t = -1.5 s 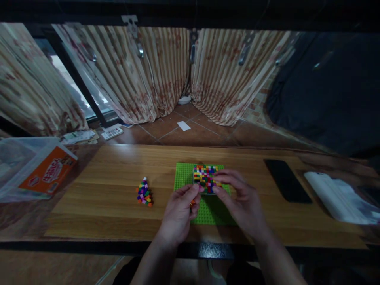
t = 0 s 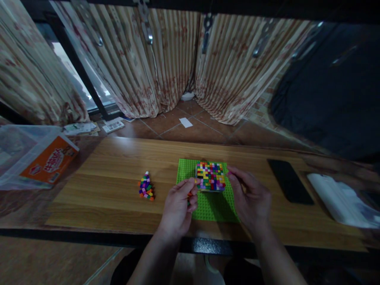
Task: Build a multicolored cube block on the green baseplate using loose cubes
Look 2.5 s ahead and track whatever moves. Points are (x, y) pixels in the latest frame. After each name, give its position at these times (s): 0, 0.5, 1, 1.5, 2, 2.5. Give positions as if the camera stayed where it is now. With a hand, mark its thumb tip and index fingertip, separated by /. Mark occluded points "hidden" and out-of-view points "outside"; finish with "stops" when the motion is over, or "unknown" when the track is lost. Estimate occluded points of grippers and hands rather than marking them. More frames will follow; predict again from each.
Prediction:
small orange cube: (197, 181) (196, 180) (197, 180) (198, 181) (201, 183) (205, 186)
left hand: (198, 180)/(199, 183) (198, 179)/(198, 182) (199, 180)/(198, 182) (200, 180)/(199, 182) (205, 181)/(202, 191) (207, 181)/(202, 195)
right hand: (230, 177)/(226, 171) (216, 185)/(212, 182) (219, 184)/(218, 184) (217, 184)/(219, 184) (208, 190)/(204, 181) (207, 191)/(204, 190)

